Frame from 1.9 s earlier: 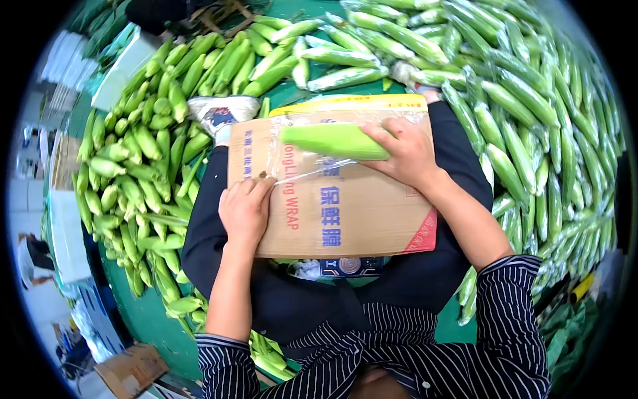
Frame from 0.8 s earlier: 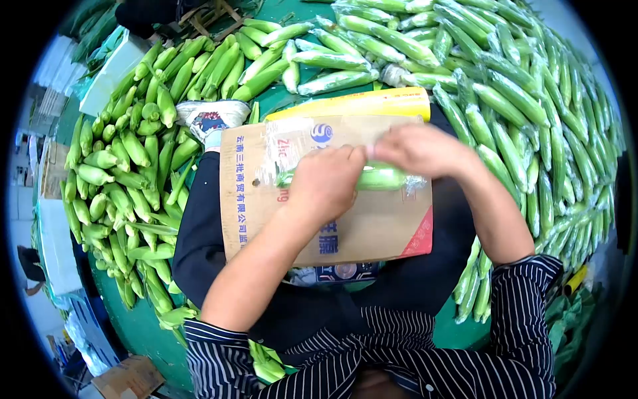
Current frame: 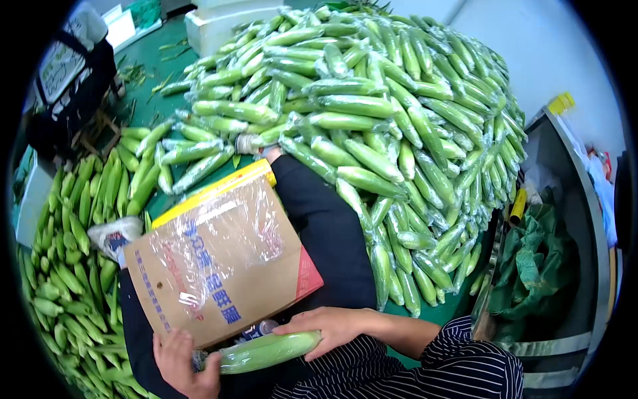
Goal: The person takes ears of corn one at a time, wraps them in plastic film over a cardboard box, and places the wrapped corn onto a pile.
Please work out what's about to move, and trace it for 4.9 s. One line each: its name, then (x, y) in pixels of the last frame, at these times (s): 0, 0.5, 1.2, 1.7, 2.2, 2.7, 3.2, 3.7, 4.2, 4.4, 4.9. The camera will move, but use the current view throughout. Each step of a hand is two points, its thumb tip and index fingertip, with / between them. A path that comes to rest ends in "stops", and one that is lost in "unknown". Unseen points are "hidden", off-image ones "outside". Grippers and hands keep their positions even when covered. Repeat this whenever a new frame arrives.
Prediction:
green ear of corn: (264, 352) (301, 176) hidden hidden hidden hidden hidden hidden hidden hidden hidden
green ear of corn: hidden hidden (103, 373) (244, 216) (215, 233) (200, 236) (231, 261) (283, 370) (262, 188) hidden hidden
left hand: (219, 349)/(191, 341) (228, 341)/(209, 317) (112, 374)/(91, 367) (233, 233)/(224, 209) (161, 294)/(161, 287) (179, 188)/(166, 174) (215, 274)/(216, 249) (287, 388)/(275, 369) (217, 319)/(192, 287) (107, 316)/(103, 308) (112, 333)/(100, 318)
right hand: (310, 361)/(271, 328) (319, 153)/(287, 152) (290, 257)/(269, 240) (286, 210)/(283, 200) (247, 239)/(230, 212) (218, 256)/(207, 214) (227, 241)/(242, 233) (297, 363)/(258, 340) (273, 214)/(252, 200) (295, 123)/(293, 110) (287, 255)/(273, 228)

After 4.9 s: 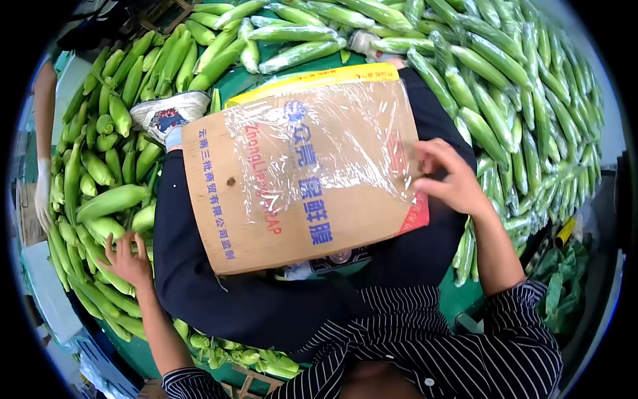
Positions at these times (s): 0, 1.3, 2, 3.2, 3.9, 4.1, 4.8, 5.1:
green ear of corn: (112, 237) (365, 154) (319, 127) (359, 179) (360, 301) (442, 217) hidden hidden
green ear of corn: hidden hidden hidden hidden hidden hidden (111, 208) (341, 142)
left hand: (138, 237)/(127, 219) (367, 171)/(365, 130) (238, 188)/(235, 178) (333, 196)/(335, 168) (235, 293)/(244, 265) (397, 249)/(390, 196) (120, 205)/(105, 207) (353, 157)/(349, 123)
right hand: (418, 186)/(411, 149) (413, 183)/(413, 175) (357, 142)/(348, 103) (328, 131)/(308, 97) (421, 259)/(400, 239) (469, 153)/(431, 135) (426, 190)/(419, 151) (408, 168)/(406, 158)

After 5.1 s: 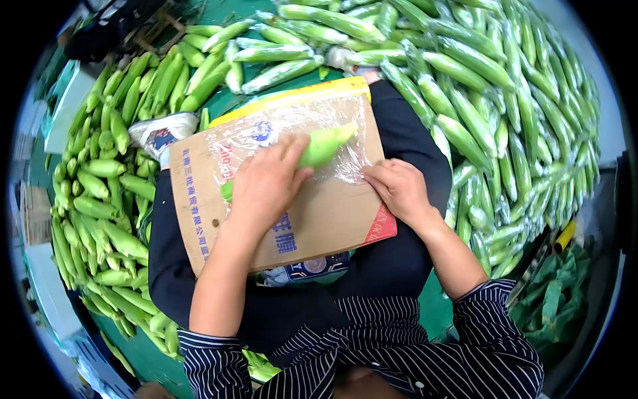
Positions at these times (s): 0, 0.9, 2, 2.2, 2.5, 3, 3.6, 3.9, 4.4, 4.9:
green ear of corn: (294, 160) (276, 176) (324, 258) (328, 316) (327, 316) (486, 9) (479, 50) (471, 78) (449, 138) (449, 138)
green ear of corn: hidden hidden hidden hidden hidden hidden (265, 153) (300, 159) (287, 143) (285, 166)
left hand: (306, 173)/(301, 141) (181, 229)/(181, 220) (307, 273)/(305, 250) (316, 330)/(323, 302) (298, 339)/(284, 299) (115, 200)/(118, 197) (243, 191)/(230, 143) (296, 168)/(299, 138) (201, 207)/(200, 201) (260, 123)/(248, 106)
right hand: (367, 180)/(365, 171) (318, 194)/(303, 153) (275, 158)/(258, 126) (300, 235)/(285, 199) (358, 319)/(349, 294) (514, 23)/(470, 9) (369, 185)/(360, 169) (365, 152)/(365, 132) (313, 164)/(301, 128) (289, 193)/(291, 150)

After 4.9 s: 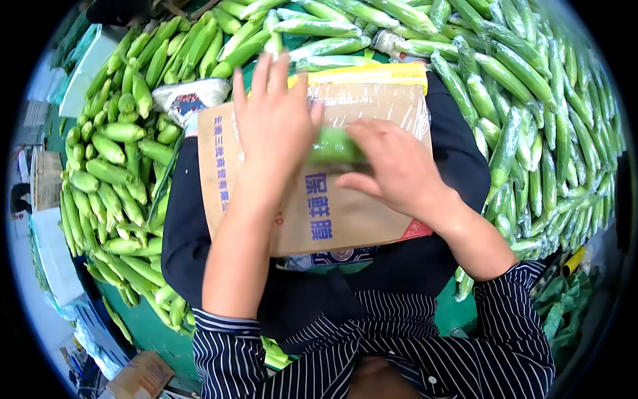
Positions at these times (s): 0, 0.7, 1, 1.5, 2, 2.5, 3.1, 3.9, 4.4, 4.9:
green ear of corn: (324, 146) (351, 190) (339, 309) (324, 252) (482, 138) stops
green ear of corn: hidden hidden hidden hidden (160, 150) (132, 127) (325, 102) (322, 78) (361, 237) hidden
left hand: (316, 95)/(304, 75) (337, 216)/(338, 190) (331, 333)/(341, 308) (360, 253)/(339, 193) (158, 146)/(155, 161) (71, 176)/(77, 151) (272, 189)/(264, 162) (343, 107)/(343, 77) (353, 264)/(365, 234) unknown
right hand: (342, 177)/(351, 130) (329, 132)/(317, 96) (346, 250)/(333, 202) (335, 315)/(343, 253) (449, 145)/(447, 132) (411, 187)/(407, 162) (370, 128)/(366, 87) (346, 115)/(353, 77) (324, 150)/(306, 110) unknown

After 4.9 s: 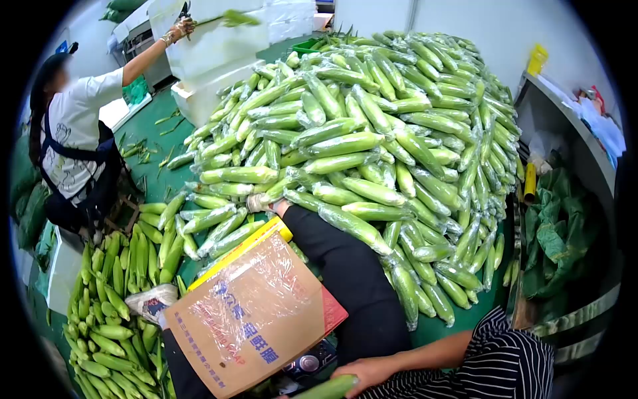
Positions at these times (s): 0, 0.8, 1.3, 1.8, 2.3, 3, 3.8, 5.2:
green ear of corn: hidden (114, 296) (234, 294) (234, 301) (255, 339) (256, 303) (253, 308) hidden

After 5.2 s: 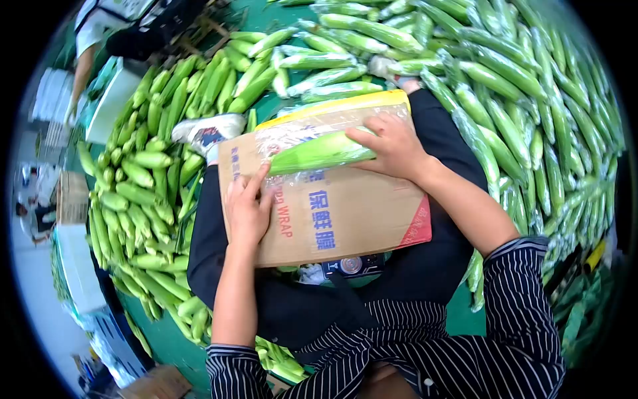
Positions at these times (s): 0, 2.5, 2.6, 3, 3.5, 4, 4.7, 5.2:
green ear of corn: hidden (154, 150) (163, 159) (334, 147) (327, 141) (325, 189) (334, 172) (359, 316)
left hand: (273, 200)/(265, 165) (160, 147)/(140, 163) (157, 150)/(156, 154) (312, 174)/(322, 132) (281, 211)/(275, 193) (322, 189)/(313, 170) (329, 185)/(332, 159) (335, 339)/(350, 308)
right hand: (357, 163)/(352, 129) (416, 195)/(423, 160) (400, 222)/(401, 165) (415, 168)/(416, 163) (365, 155)/(364, 122) (359, 203)/(359, 163) (341, 152)/(339, 132) (361, 302)/(346, 261)

